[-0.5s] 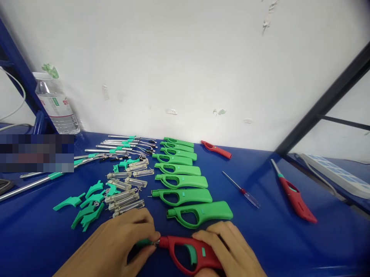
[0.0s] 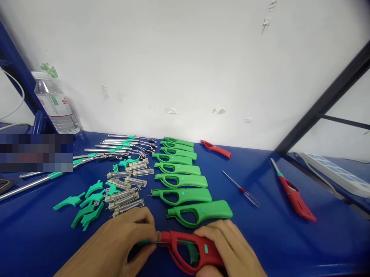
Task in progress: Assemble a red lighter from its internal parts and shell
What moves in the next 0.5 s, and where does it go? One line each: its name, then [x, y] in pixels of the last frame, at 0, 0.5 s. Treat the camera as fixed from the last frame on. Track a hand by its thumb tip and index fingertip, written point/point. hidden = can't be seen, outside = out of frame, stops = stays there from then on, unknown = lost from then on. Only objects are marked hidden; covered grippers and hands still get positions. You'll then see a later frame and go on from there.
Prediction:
metal lighter nozzle with green collar: [146, 242] [158, 243]

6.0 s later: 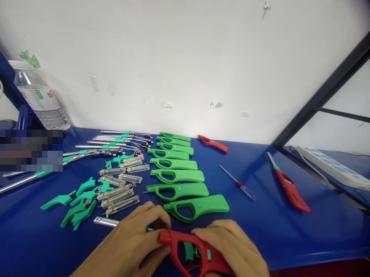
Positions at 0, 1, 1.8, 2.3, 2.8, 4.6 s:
metal lighter nozzle with green collar: [113, 223] [112, 225] [112, 225] [112, 224] [111, 227] [139, 233]
left hand: [164, 236]/[172, 253] [164, 240]/[175, 260] [166, 237]/[172, 259] [164, 237]/[170, 260] [165, 239]/[171, 261] [156, 247]/[161, 209]
right hand: [192, 273]/[194, 234] outside/[193, 233] [190, 263]/[195, 234] [192, 263]/[193, 235] [190, 271]/[195, 234] [196, 262]/[196, 231]

